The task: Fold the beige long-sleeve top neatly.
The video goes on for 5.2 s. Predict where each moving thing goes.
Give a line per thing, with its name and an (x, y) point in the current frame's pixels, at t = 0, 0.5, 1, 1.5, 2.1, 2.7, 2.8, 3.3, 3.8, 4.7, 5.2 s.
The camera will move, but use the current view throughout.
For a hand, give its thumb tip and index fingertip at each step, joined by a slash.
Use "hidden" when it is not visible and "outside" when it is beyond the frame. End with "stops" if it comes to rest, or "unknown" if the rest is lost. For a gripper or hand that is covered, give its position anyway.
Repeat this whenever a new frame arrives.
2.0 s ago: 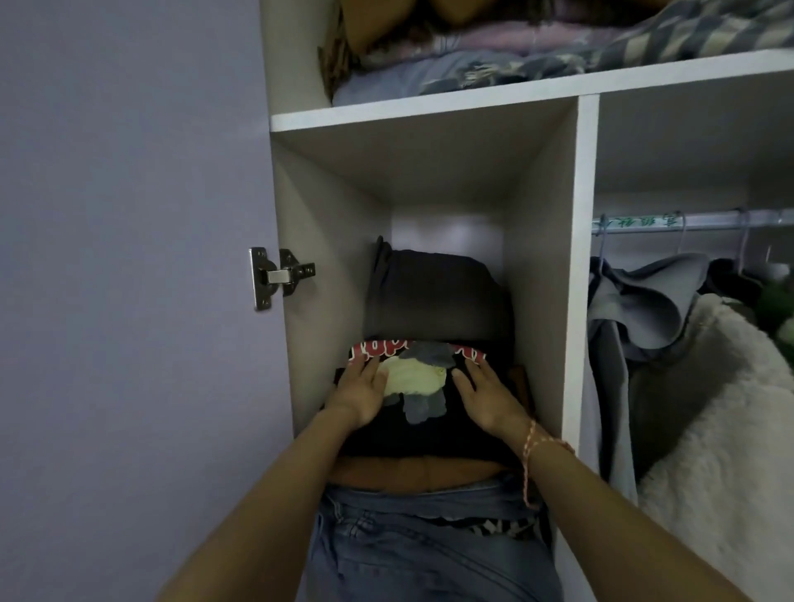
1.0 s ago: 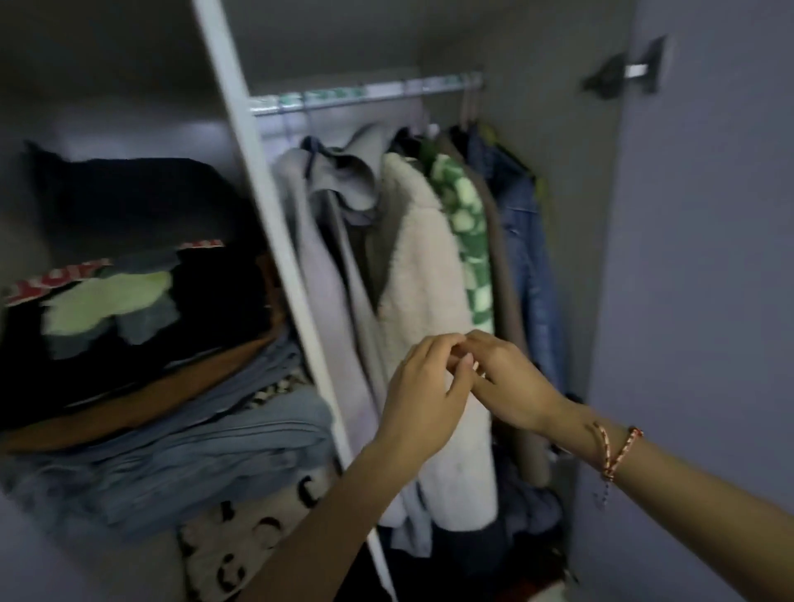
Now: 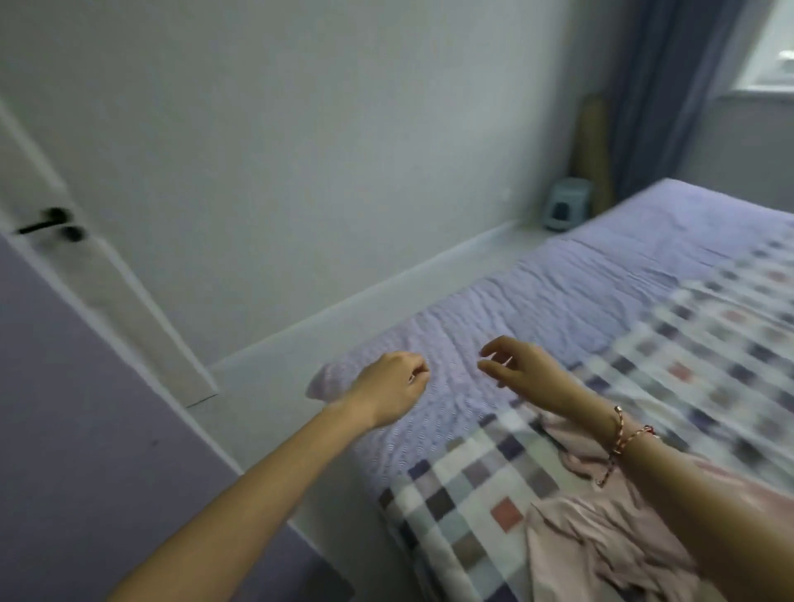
beige long-sleeve top: hidden outside outside outside outside outside outside outside outside (701, 342) (654, 367)
left hand: (424, 368)/(422, 378) (631, 518)/(623, 518) outside (748, 594)/(729, 595) outside outside outside (646, 376)/(648, 373) (740, 356)/(708, 335) (590, 201)/(580, 199) (544, 280)/(538, 282)
right hand: (478, 361)/(478, 356) outside outside outside outside outside outside outside outside outside outside

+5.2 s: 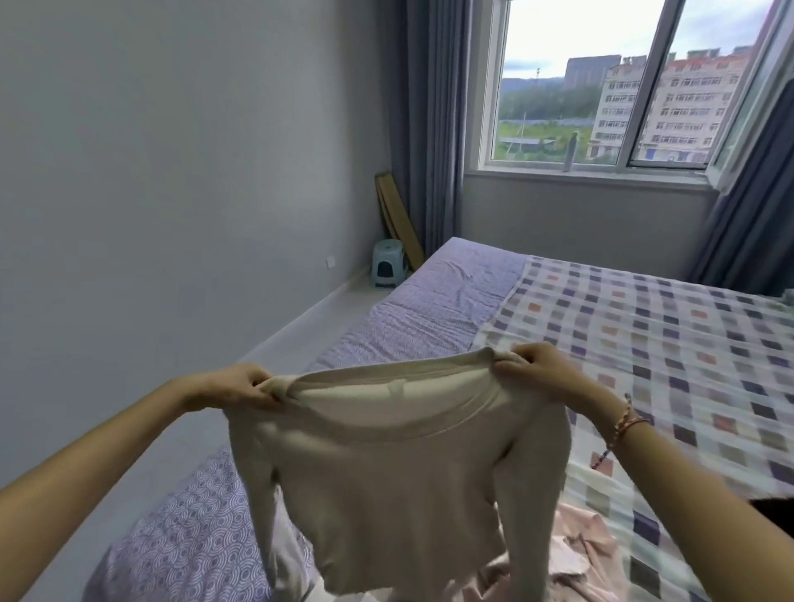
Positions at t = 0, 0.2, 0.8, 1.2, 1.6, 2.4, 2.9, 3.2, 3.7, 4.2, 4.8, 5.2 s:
beige long-sleeve top: (397, 484) (401, 459) (362, 420) (359, 450) (358, 461) (362, 460) (366, 477) (354, 449) (362, 465) (365, 463) (362, 464) (360, 446)
left hand: (287, 410)/(284, 412) (275, 394)/(260, 409) (284, 349)/(274, 351) (318, 478)/(314, 479) (316, 507)/(304, 536) (304, 505)/(306, 510) (256, 544)/(228, 561) (247, 461)/(250, 458) (314, 454)/(314, 456) (320, 460)/(331, 446) (339, 417)/(351, 403) (326, 394)/(328, 391)
right hand: (491, 364)/(508, 380) (486, 374)/(508, 397) (426, 333)/(431, 335) (386, 453)/(394, 460) (412, 478)/(415, 483) (409, 489)/(411, 502) (382, 490)/(383, 488) (324, 480)/(321, 484) (410, 457)/(411, 477) (385, 461)/(389, 460) (411, 450)/(413, 449) (404, 403)/(413, 409)

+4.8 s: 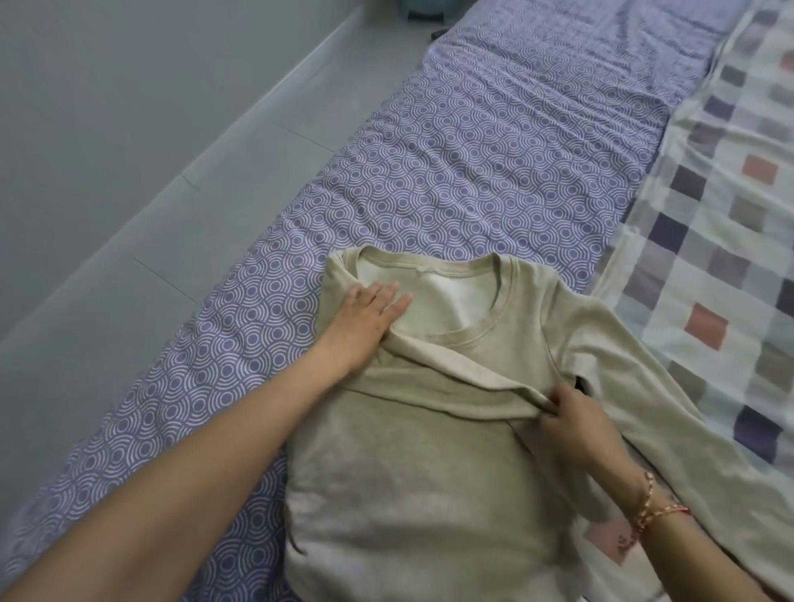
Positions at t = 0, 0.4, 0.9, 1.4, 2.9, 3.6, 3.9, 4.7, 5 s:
beige long-sleeve top: (434, 428) (433, 410) (434, 410) (427, 407) (437, 421) (431, 396) (432, 387) (434, 512) (436, 549)
left hand: (379, 319)/(404, 287) (348, 267)/(354, 257) (439, 358)/(425, 300) (566, 397)/(580, 386) (275, 342)/(306, 350) (294, 311)/(281, 305) (364, 298)/(301, 290) (282, 553)/(297, 546) (268, 516)/(276, 524)
right hand: (539, 410)/(545, 409) (550, 327)/(576, 349) (657, 320)/(665, 321) (762, 410)/(789, 441) (510, 387)/(504, 380) (502, 324)/(524, 296) (521, 309)/(554, 278) (586, 543)/(582, 513) (606, 571)/(591, 535)

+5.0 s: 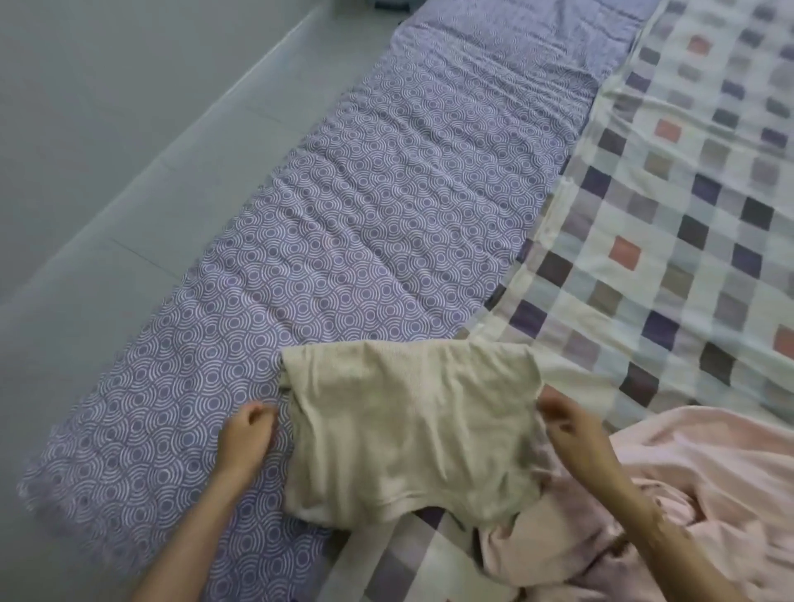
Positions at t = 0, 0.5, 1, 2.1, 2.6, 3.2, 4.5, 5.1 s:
beige long-sleeve top: (416, 428) (411, 418) (414, 395) (355, 398) (392, 402) (383, 298) (396, 410) (351, 399)
left hand: (277, 413)/(283, 418) (265, 342)/(270, 352) (386, 394)/(373, 362) (298, 371)/(329, 381) (342, 357)/(331, 347) (247, 338)/(247, 301) (344, 370)/(331, 353) (296, 391)/(337, 390)
right hand: (544, 423)/(533, 402) (521, 313)/(515, 344) (452, 381)/(464, 346) (326, 439)/(326, 440) (473, 310)/(454, 324) (524, 316)/(512, 275) (499, 344)/(516, 362) (308, 425)/(334, 370)

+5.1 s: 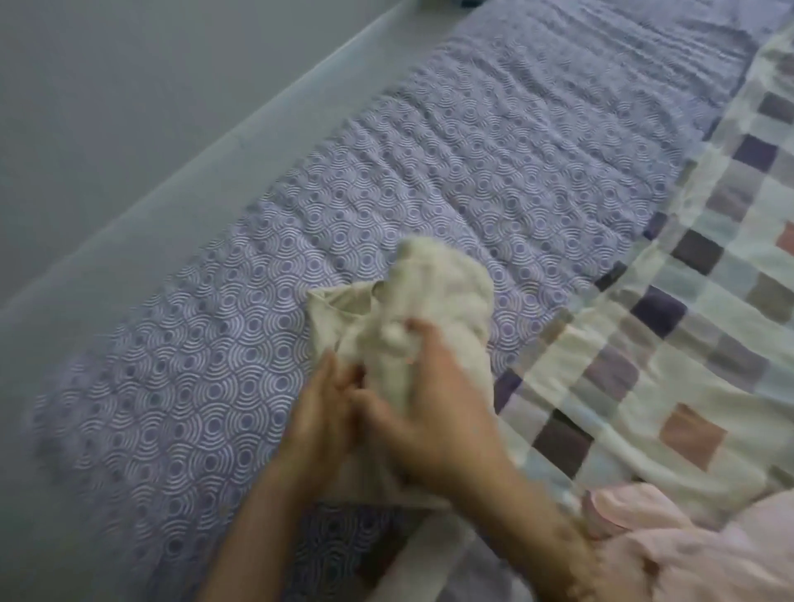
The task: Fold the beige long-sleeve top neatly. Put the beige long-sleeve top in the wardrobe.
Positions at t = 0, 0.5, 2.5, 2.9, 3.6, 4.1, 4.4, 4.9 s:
beige long-sleeve top: (409, 366) (382, 383) hidden hidden hidden hidden hidden hidden
left hand: (337, 350)/(390, 356) (342, 336)/(334, 362) unknown
right hand: (355, 384)/(395, 319) (404, 365)/(414, 328) unknown

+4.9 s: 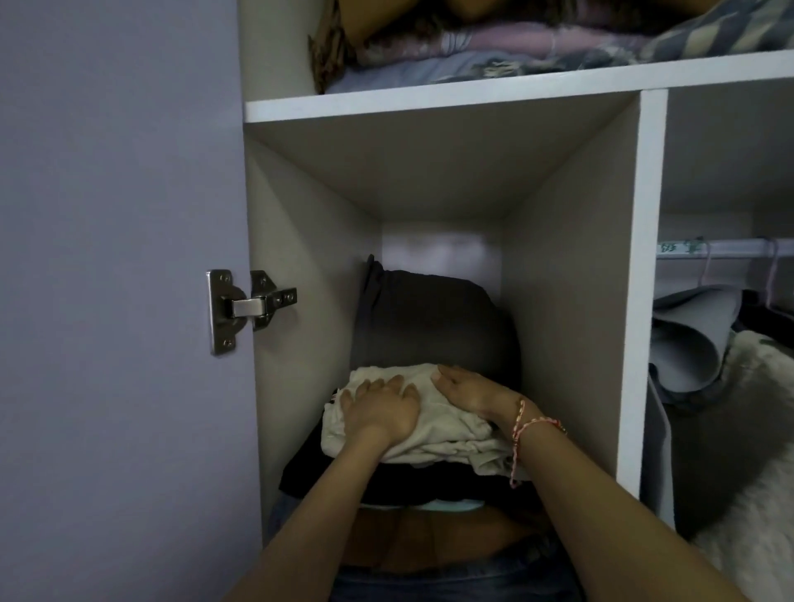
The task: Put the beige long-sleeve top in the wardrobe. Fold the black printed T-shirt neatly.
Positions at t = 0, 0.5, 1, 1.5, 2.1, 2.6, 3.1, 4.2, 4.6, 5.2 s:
beige long-sleeve top: (419, 420) (418, 414) (396, 433) hidden hidden hidden hidden hidden hidden hidden
left hand: (406, 383)/(399, 376) (398, 383)/(390, 379) (564, 466)/(579, 452) unknown
right hand: (433, 374)/(441, 367) (428, 372)/(439, 382) (585, 476)/(578, 506) unknown

